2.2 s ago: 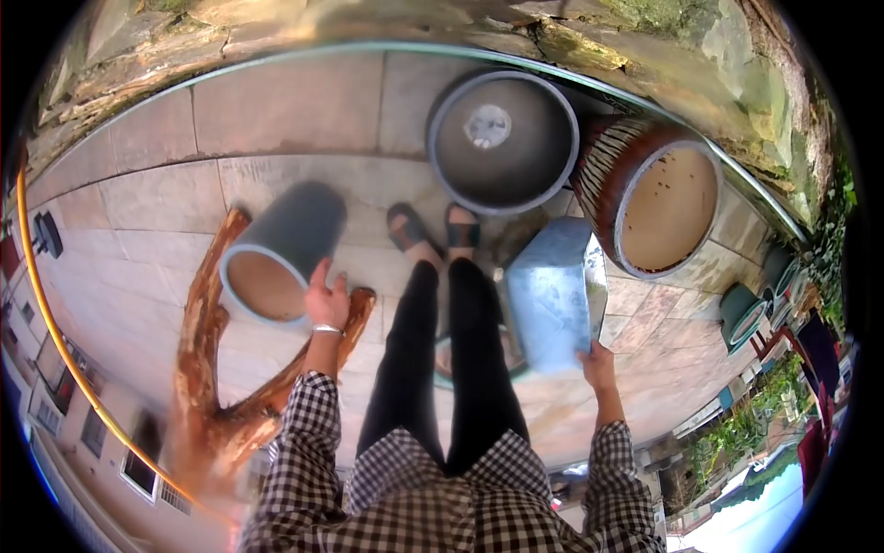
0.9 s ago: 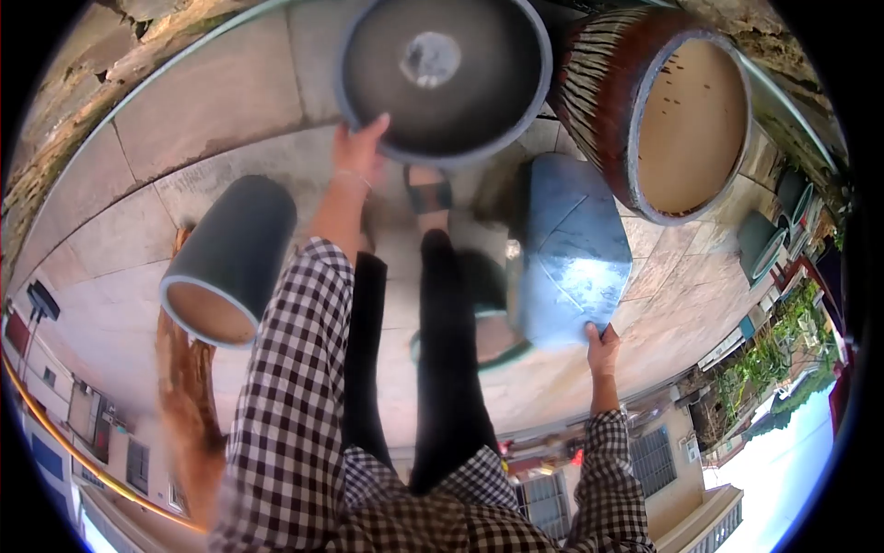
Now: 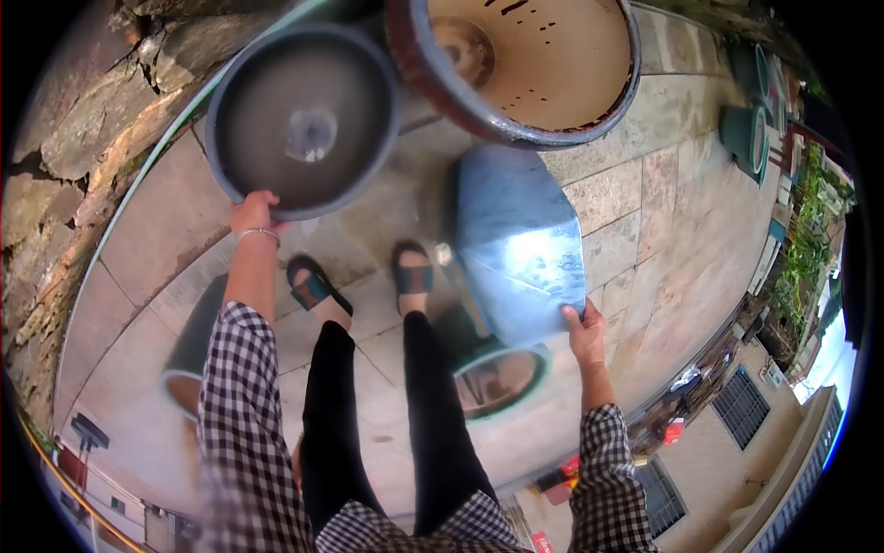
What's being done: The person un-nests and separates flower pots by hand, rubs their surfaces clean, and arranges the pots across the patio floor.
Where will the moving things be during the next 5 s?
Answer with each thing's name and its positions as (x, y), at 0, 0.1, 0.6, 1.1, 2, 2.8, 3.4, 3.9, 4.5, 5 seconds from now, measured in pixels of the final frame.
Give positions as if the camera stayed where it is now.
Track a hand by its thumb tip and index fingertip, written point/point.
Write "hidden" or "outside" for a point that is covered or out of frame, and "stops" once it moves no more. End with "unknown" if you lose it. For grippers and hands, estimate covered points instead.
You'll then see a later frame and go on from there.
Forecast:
wide dark gray flower pot: (304, 122) (308, 131) (325, 223) (338, 252) (342, 258) stops
tall blue-gray flower pot: (193, 353) (193, 353) (193, 353) (193, 353) (193, 353) (193, 353) (193, 353) (193, 353) (193, 353) (217, 358)
long pale green pole: (301, 11) (301, 11) (301, 11) (301, 11) (301, 11) (301, 11) outside outside outside outside
left hand: (270, 195)/(262, 189) (273, 205)/(264, 199) (293, 294)/(269, 275) (328, 323)/(314, 310) (243, 233)/(227, 210) (265, 77)/(252, 56) (217, 15)/(198, 26) (123, 58)/(112, 61) (167, 357)/(152, 350) (226, 417)/(258, 414)

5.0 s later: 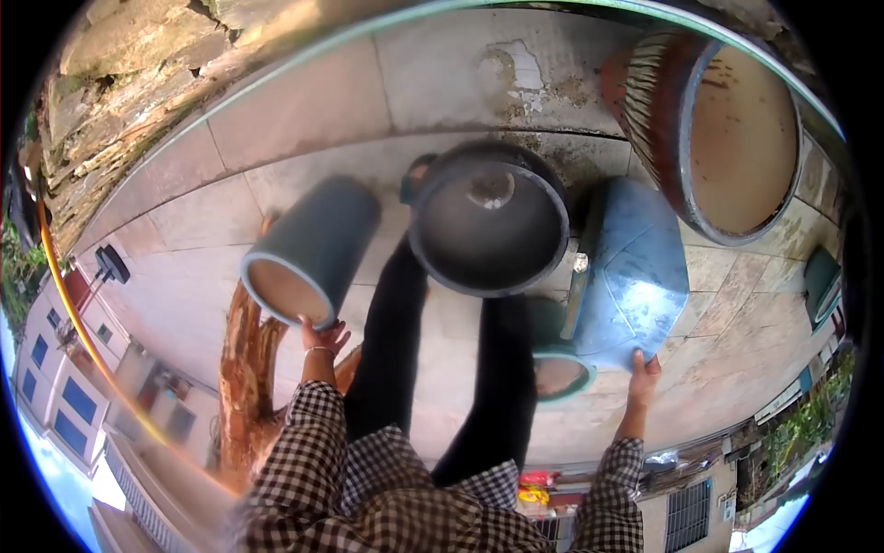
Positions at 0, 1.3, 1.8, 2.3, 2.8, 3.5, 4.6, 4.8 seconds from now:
tall blue-gray flower pot: (311, 253) (329, 175) (465, 79) (544, 61) (548, 79) (546, 100) stops
left hand: (299, 313)/(329, 319) (292, 237)/(264, 207) (377, 120)/(366, 82) (468, 97)/(448, 66) (496, 138)/(464, 106) (454, 228)/(420, 211) (439, 257)/(434, 251) (428, 249)/(422, 242)
right hand: (638, 350)/(640, 342) (627, 349)/(628, 343) (630, 348)/(630, 345) (629, 350)/(631, 349) (635, 350)/(636, 345) (643, 351)/(649, 346) (634, 341)/(624, 334) (631, 342)/(621, 334)

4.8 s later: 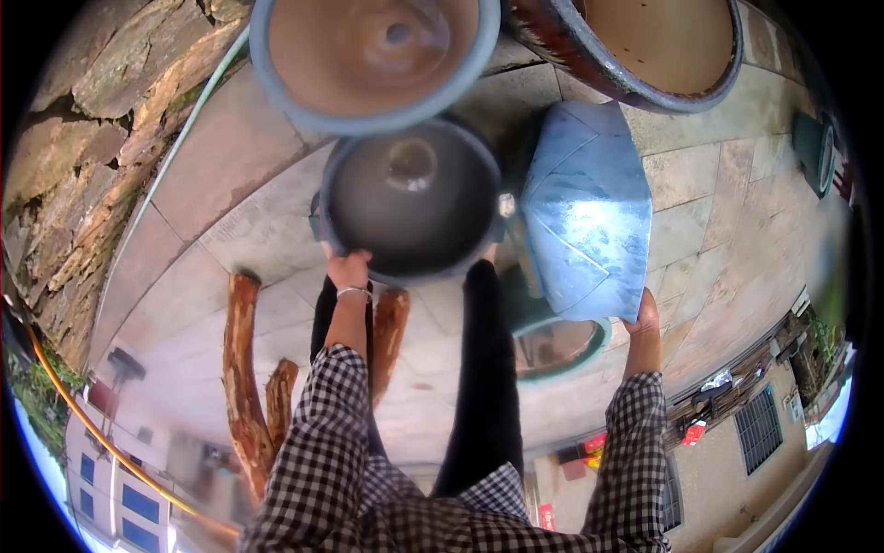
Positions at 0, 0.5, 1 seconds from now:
wide dark gray flower pot: (410, 199) (363, 201) (265, 184)
shiny blue metal dustpan: (586, 214) (573, 219) (551, 211)
left hand: (364, 252)/(358, 246) (301, 252)/(294, 244) (236, 251)/(238, 251)
right hand: (630, 278)/(616, 273) (617, 285)/(604, 277) (587, 307)/(590, 288)

